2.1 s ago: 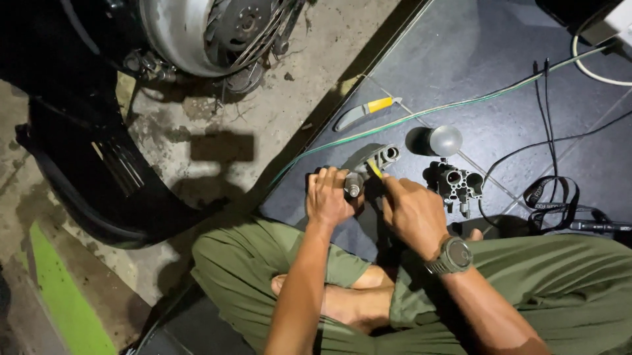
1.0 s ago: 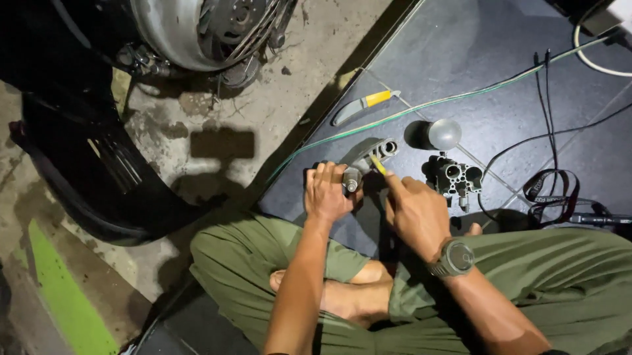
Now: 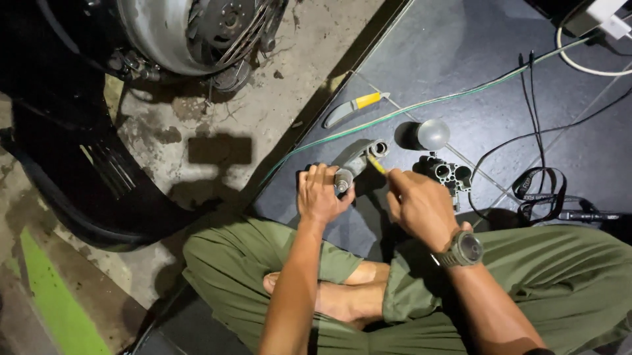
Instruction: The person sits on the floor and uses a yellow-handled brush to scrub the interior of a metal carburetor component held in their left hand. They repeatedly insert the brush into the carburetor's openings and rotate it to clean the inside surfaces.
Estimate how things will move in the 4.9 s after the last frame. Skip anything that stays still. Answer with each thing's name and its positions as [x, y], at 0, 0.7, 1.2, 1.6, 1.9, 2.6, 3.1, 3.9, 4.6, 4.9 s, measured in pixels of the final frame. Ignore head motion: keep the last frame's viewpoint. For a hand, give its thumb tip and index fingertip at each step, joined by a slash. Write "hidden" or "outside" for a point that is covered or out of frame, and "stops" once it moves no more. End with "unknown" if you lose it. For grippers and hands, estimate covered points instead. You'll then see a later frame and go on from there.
yellow-handled brush: [381, 169] [396, 161] [385, 162] [402, 153] [400, 152] [390, 145] [393, 147] [396, 149] [386, 148] [386, 150]
left hand: [351, 187]/[337, 169] [352, 188]/[336, 170] [352, 189]/[337, 170] [353, 188]/[336, 171] [359, 178]/[344, 158] [358, 179]/[345, 159] [359, 177]/[345, 159] [357, 179]/[345, 160] stops
right hand: [386, 194]/[397, 191] [411, 186]/[414, 180] [399, 184]/[400, 180] [415, 177]/[416, 164] [412, 172]/[410, 165] [401, 163]/[400, 155] [404, 165]/[405, 154] [408, 166]/[406, 156] [396, 166]/[394, 156] [397, 166]/[399, 159]

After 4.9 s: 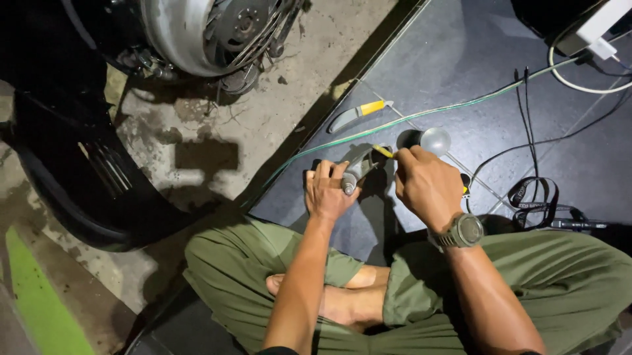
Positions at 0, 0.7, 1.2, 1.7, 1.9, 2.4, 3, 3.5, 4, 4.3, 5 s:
yellow-handled brush: [389, 155] [386, 158] [392, 148] [402, 137] [396, 143] [386, 146] [391, 144] [407, 140] [390, 145] [385, 148] [383, 147]
right hand: [399, 171]/[401, 164] [397, 174]/[400, 172] [402, 166]/[407, 160] [420, 159]/[420, 149] [413, 158]/[410, 151] [403, 165]/[401, 157] [396, 151]/[404, 154] [414, 148]/[422, 146] [397, 152]/[404, 152] [390, 158]/[397, 152] [390, 154]/[396, 150]

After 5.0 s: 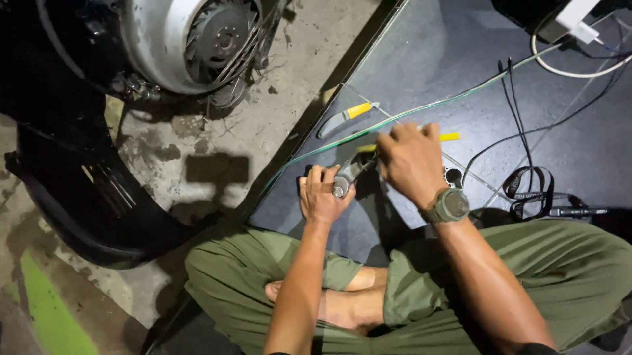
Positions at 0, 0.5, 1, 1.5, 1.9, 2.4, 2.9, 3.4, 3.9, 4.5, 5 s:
yellow-handled brush: [372, 148] [363, 151] [384, 128] [360, 153] [366, 144] [361, 150] [351, 161] [361, 150] [345, 169] [379, 177] [364, 172]
right hand: [380, 155]/[386, 151] [379, 162]/[375, 147] [406, 133]/[402, 127] [374, 141]/[371, 147] [378, 131]/[380, 136] [374, 136]/[374, 140] [362, 149]/[364, 154] [373, 136]/[373, 140] [356, 156]/[355, 160] [382, 184]/[391, 186] [364, 185]/[372, 188]

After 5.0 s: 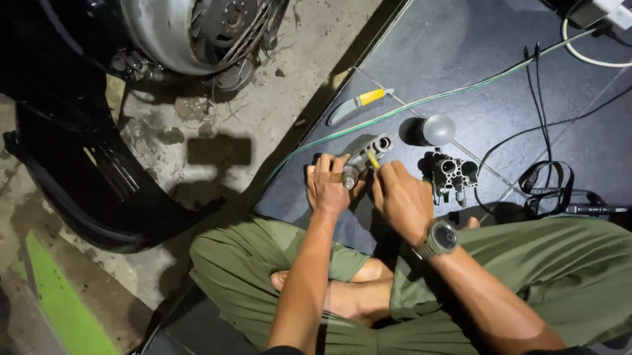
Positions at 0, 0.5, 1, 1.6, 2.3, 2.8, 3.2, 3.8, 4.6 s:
yellow-handled brush: [375, 164] [376, 158] [370, 175] [377, 171] [386, 163] [386, 163] [387, 160] [384, 159] [398, 160]
right hand: [374, 177]/[383, 180] [375, 170]/[384, 175] [369, 189]/[378, 194] [376, 185]/[384, 189] [395, 180]/[394, 170] [393, 175]/[394, 170] [394, 170]/[396, 165] [392, 169]/[395, 166] [405, 172]/[412, 166]

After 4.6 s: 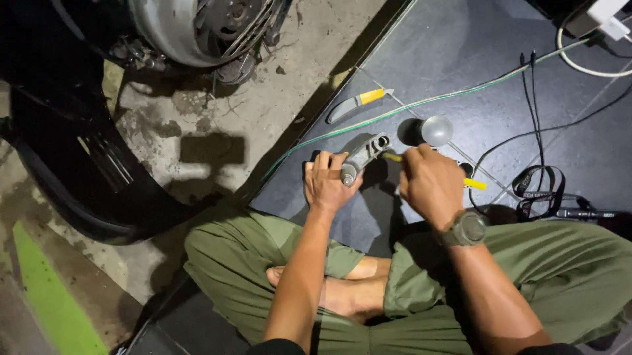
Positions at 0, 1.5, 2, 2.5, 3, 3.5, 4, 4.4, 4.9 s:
yellow-handled brush: [396, 158] [373, 171] [374, 163] [372, 171] [370, 164] [370, 179] [369, 168] [371, 183] [371, 159]
right hand: [403, 170]/[410, 165] [373, 188]/[384, 189] [375, 184]/[384, 184] [375, 193]/[381, 191] [373, 188]/[377, 181] [377, 204]/[378, 195] [375, 197]/[374, 180] [375, 207]/[377, 196] [374, 180]/[376, 172]

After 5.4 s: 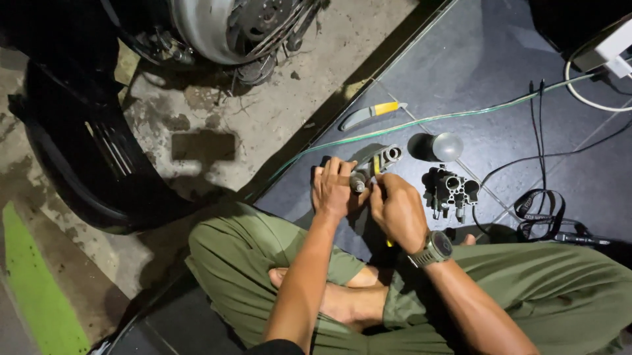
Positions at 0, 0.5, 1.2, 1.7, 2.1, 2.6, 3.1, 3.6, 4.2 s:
yellow-handled brush: [377, 170] [377, 170] [376, 175] [371, 183] [366, 193] [365, 194] [371, 187] [369, 187] [363, 183]
left hand: [365, 185]/[355, 167] [363, 190]/[355, 166] [365, 184]/[355, 167] [359, 169]/[354, 168] [359, 169]/[354, 168] [353, 168]/[351, 169] [361, 166]/[356, 167] [353, 165]/[349, 170] [351, 169]/[350, 172]
right hand: [376, 187]/[376, 182] [376, 185]/[376, 181] [373, 194]/[374, 182] [365, 196]/[370, 184] [362, 201]/[365, 188] [362, 203]/[365, 190] [365, 195]/[371, 184] [364, 195]/[366, 184] [365, 202]/[366, 199]

